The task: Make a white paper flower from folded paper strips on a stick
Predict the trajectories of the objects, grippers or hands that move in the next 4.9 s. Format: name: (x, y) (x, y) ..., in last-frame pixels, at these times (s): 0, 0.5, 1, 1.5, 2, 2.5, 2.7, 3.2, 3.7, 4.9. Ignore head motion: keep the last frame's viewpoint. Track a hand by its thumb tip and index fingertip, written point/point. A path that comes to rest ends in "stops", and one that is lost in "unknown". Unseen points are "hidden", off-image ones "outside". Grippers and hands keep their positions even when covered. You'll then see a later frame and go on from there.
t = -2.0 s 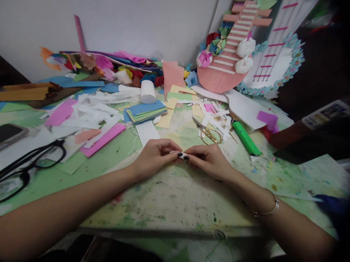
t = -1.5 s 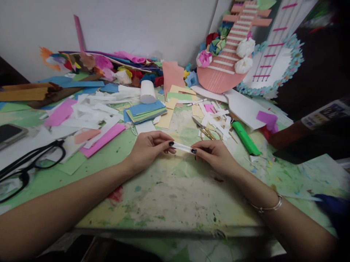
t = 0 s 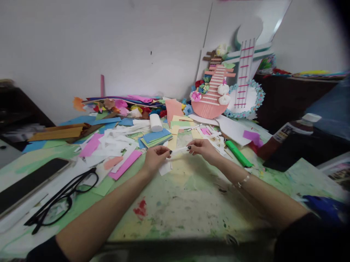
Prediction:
narrow folded white paper strip: (180, 150) (173, 146) stops
white paper rectangle: (165, 168) (165, 168) (165, 168) (165, 168) (165, 168) (163, 163) (176, 158) (197, 164) (200, 159) (189, 159)
left hand: (173, 152)/(170, 153) (168, 153)/(173, 152) (170, 154)/(173, 153) (171, 154)/(174, 155) (155, 147)/(160, 145) (155, 148)/(162, 146) (175, 165)/(176, 146) (185, 171)/(188, 152) (178, 162)/(183, 159) (185, 172)/(188, 168)
right hand: (189, 149)/(188, 148) (175, 133)/(175, 135) (175, 139)/(175, 136) (175, 136)/(175, 133) (173, 140)/(175, 140) (174, 163)/(170, 157) (184, 157)/(180, 153) (192, 178)/(186, 162) (195, 164)/(191, 164) (196, 173)/(192, 176)

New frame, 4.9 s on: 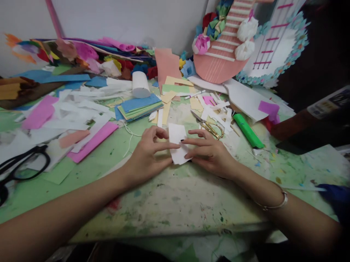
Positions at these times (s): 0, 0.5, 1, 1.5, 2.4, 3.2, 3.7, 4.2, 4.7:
left hand: (176, 154)/(180, 150) (175, 167)/(182, 171) (175, 167)/(177, 171) (174, 166)/(180, 169) (177, 163)/(178, 165) (174, 162)/(176, 161) (177, 163)/(178, 166) (174, 171)/(185, 171) (174, 171)/(180, 170)
right hand: (191, 156)/(185, 159) (191, 163)/(187, 167) (193, 161)/(187, 168) (194, 161)/(187, 168) (187, 160)/(183, 161) (185, 160)/(184, 157) (186, 160)/(184, 159) stops

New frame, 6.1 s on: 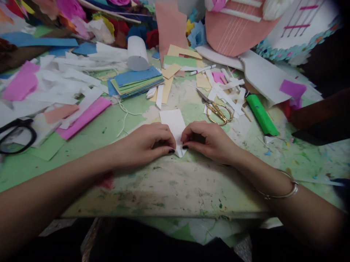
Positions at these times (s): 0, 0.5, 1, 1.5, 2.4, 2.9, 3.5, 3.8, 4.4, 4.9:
left hand: (174, 148)/(174, 152) (175, 145)/(173, 151) (175, 145)/(176, 148) (173, 145)/(175, 148) (174, 145)/(175, 147) (173, 146)/(174, 147) (165, 142)/(165, 141) (172, 161)/(179, 156) (176, 171)/(184, 153) (178, 179)/(184, 156)
right hand: (185, 144)/(184, 144) (185, 145)/(184, 145) (185, 144)/(185, 145) (184, 145)/(185, 145) (185, 143)/(184, 146) (185, 142)/(180, 151) (186, 142)/(178, 150) (186, 142)/(178, 149) (185, 142)/(178, 149) (187, 141)/(184, 136)

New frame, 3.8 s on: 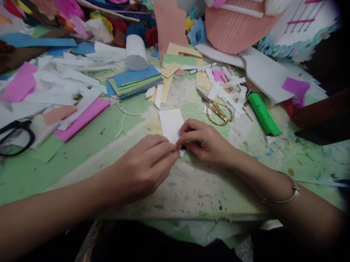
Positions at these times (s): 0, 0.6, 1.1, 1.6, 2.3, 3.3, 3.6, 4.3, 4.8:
white paper rectangle: (172, 129) (172, 129) (173, 129) (173, 129) (173, 130) (175, 132) (175, 131) (175, 134) (175, 136)
left hand: (170, 162)/(178, 157) (175, 172)/(183, 154) (177, 180)/(184, 157) (179, 180)/(185, 157) (182, 187)/(186, 157) (182, 209)/(182, 160) (187, 217)/(185, 159) (182, 205)/(183, 159) (183, 201)/(181, 158)
right hand: (185, 142)/(177, 150) (184, 142)/(177, 150) (187, 141)/(183, 137) (186, 141)/(187, 137) (191, 140)/(192, 140) (190, 140)/(192, 141) (189, 140)/(193, 141) (190, 140)/(191, 141) (192, 142)/(191, 143)

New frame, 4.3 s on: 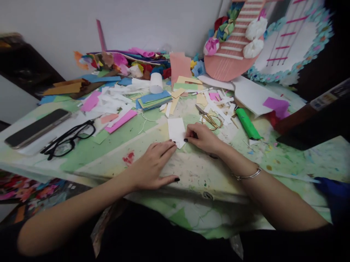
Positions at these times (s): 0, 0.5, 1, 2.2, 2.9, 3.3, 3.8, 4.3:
white paper rectangle: (177, 132) (176, 133) (175, 134) (189, 110) (179, 131) (177, 131) (181, 135) (180, 136)
left hand: (178, 178)/(180, 147) (178, 175)/(179, 148) (178, 175)/(179, 148) (185, 106)/(179, 105) (175, 141)/(181, 123) (172, 136)/(177, 135) (174, 143)/(179, 146) (174, 147)/(177, 150)
right hand: (188, 138)/(188, 139) (189, 139)/(188, 140) (186, 139)/(186, 139) (198, 120)/(198, 114) (189, 133)/(184, 137) (185, 137)/(182, 140) (188, 142)/(182, 143) (188, 147)/(184, 150)

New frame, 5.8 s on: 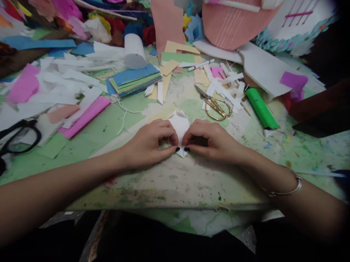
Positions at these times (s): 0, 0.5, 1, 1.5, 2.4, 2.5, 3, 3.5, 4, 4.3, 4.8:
left hand: (176, 146)/(175, 148) (174, 145)/(175, 147) (172, 144)/(172, 145) (172, 147)/(169, 150) (169, 173)/(183, 161) (170, 173)/(183, 159) (170, 173)/(182, 158) (172, 172)/(183, 156) (170, 173)/(182, 158) (169, 174)/(183, 160) (175, 171)/(185, 154)
right hand: (188, 146)/(186, 148) (188, 146)/(186, 148) (187, 146)/(181, 150) (187, 146)/(181, 150) (188, 145)/(182, 149) (187, 146)/(182, 149) (187, 145)/(181, 138) (187, 145)/(181, 138) stops

